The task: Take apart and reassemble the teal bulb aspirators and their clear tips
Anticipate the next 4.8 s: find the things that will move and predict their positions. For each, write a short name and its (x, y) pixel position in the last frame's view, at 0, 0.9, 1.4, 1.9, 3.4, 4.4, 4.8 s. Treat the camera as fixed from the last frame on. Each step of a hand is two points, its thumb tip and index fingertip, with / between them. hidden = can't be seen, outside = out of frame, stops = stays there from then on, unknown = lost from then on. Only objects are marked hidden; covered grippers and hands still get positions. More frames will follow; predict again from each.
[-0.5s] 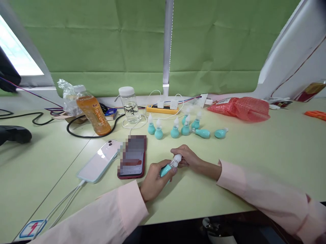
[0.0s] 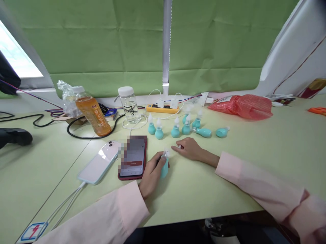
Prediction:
teal aspirator bulb: (164, 169) (162, 174) (161, 168) (168, 170) (168, 157) (168, 144) (168, 144)
clear plastic tube connector: (167, 155) (167, 156) (169, 156) (178, 163) (184, 171) (174, 164) (171, 159)
left hand: (166, 156)/(171, 159) (169, 159)/(169, 160) (171, 163)/(170, 159) (179, 170)/(174, 175) (171, 158)/(172, 150) (179, 169)/(178, 165) (176, 163)/(176, 162)
right hand: (173, 147)/(184, 150) (175, 160)/(171, 160) (174, 158)/(172, 155) (173, 164)/(183, 171) (180, 171)/(188, 174) (173, 159)/(179, 170) (176, 161)/(176, 157)

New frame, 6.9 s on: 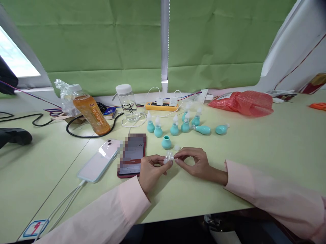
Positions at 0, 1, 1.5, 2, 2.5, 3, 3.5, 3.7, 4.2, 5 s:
teal aspirator bulb: (204, 129) (204, 129) (204, 129) (204, 129) (204, 129) (202, 129) (214, 139) (190, 168) (206, 161) (189, 134)
clear aspirator nozzle: (193, 127) (193, 127) (193, 127) (193, 127) (193, 127) (193, 127) (192, 146) (173, 175) (180, 189) (171, 160)
left hand: (174, 162)/(172, 163) (169, 164)/(173, 162) (164, 161)/(169, 165) (171, 165)/(174, 161) (166, 162)/(170, 158) (166, 162)/(167, 163) (177, 171)/(173, 156) (184, 179)/(178, 174) (189, 193)/(185, 186) (175, 164)/(174, 157)
right hand: (177, 160)/(174, 159) (176, 164)/(177, 166) (176, 166)/(176, 168) (179, 152)/(178, 153) (178, 152)/(176, 153) (200, 131)/(202, 125) (202, 147)/(201, 144) (185, 175)/(182, 171) (205, 158)/(199, 163) (190, 138)/(192, 127)

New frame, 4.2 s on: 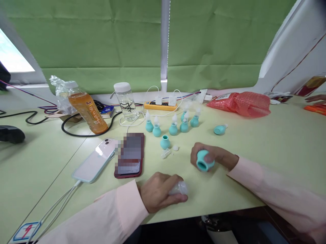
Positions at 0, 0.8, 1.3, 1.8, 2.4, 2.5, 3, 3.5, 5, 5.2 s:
teal aspirator bulb: (205, 161) (188, 133) stops
white silicone tip: (176, 148) (176, 148) (176, 149) (177, 139) stops
clear aspirator nozzle: (179, 189) (170, 160) (170, 153) (170, 153) (170, 154) (170, 154) (172, 155) (175, 157) stops
left hand: (188, 194)/(184, 186) (174, 164)/(173, 157) (165, 169)/(173, 152) (165, 165)/(173, 158) (160, 161)/(169, 161) (162, 162)/(170, 162) (169, 164)/(171, 160) (173, 163)/(174, 153) (170, 163)/(172, 164) (169, 163)/(172, 163)
right hand: (204, 158)/(198, 163) (189, 138)/(192, 127) (178, 156)/(178, 157) (176, 157)/(176, 149) (178, 147)/(179, 138) (179, 146)/(181, 136) (183, 146)/(185, 140) (180, 153)/(177, 153) (177, 153)/(180, 159) (176, 153)/(180, 159)

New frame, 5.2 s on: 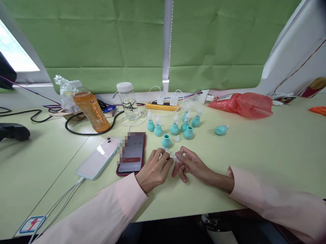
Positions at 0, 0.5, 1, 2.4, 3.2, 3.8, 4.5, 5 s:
teal aspirator bulb: (221, 130) (221, 130) (221, 130) (221, 130) (221, 130) (221, 130) (221, 130) (229, 117)
clear aspirator nozzle: (175, 158) (176, 157) (175, 160) (177, 159) (181, 151) (187, 141) (182, 147) (182, 147)
right hand: (177, 153)/(181, 158) (179, 151)/(181, 158) (178, 154)/(180, 161) (178, 154)/(181, 161) (185, 148)/(189, 151) (184, 143)/(183, 141) (214, 125)/(212, 117) (220, 121)/(225, 113)

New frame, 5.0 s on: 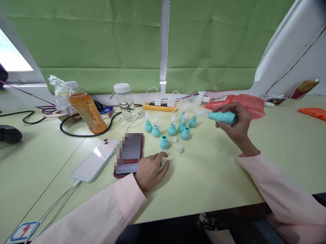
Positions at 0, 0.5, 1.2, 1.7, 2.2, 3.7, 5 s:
teal aspirator bulb: (224, 118) (189, 160) (188, 153) (185, 164) (188, 177) (198, 128) (198, 128)
clear plastic tube connector: (205, 114) (173, 169) (176, 156) (169, 166) (174, 184) (168, 160) (174, 174)
white silicone tip: (198, 111) (166, 173) (163, 160) (162, 158) stops
right hand: (216, 122)/(221, 115) (180, 171)/(179, 165) (185, 153)/(182, 151) (179, 175)/(180, 162) (189, 194)/(178, 181) (190, 145)/(191, 136) (183, 178)/(178, 177)

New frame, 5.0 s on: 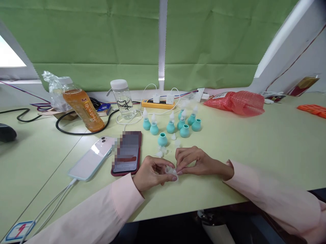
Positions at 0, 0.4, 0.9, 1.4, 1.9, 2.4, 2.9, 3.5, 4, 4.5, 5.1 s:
teal bulb aspirator: (171, 127) (171, 127) (171, 127) (171, 127) (171, 127) (171, 128) (173, 119) (187, 162) (181, 164) (182, 163) (184, 167)
clear plastic tube connector: (171, 171) (170, 170) (168, 165) (156, 150) (166, 154) hidden hidden hidden hidden hidden hidden
white silicone tip: (172, 117) (172, 117) (172, 117) (172, 117) (172, 117) (172, 117) (197, 115) (176, 156) (166, 153) (165, 159) (157, 149)
left hand: (179, 179)/(176, 171) (178, 177)/(174, 170) (174, 171)/(171, 165) (160, 151)/(157, 147) (163, 159)/(167, 158) (161, 160)/(166, 156) (161, 160)/(165, 161) (162, 164)/(162, 168) (161, 164)/(164, 165) (161, 162)/(163, 163) (160, 152)/(157, 149)
right hand: (180, 175)/(176, 175) (178, 172)/(176, 173) (176, 157)/(176, 161) (173, 158)/(171, 160) (181, 144)/(180, 145) (169, 120)/(175, 119) (187, 120)/(188, 116) (176, 163)/(171, 154) (171, 161)/(170, 161) (169, 167)/(171, 165) (173, 171)/(170, 169)

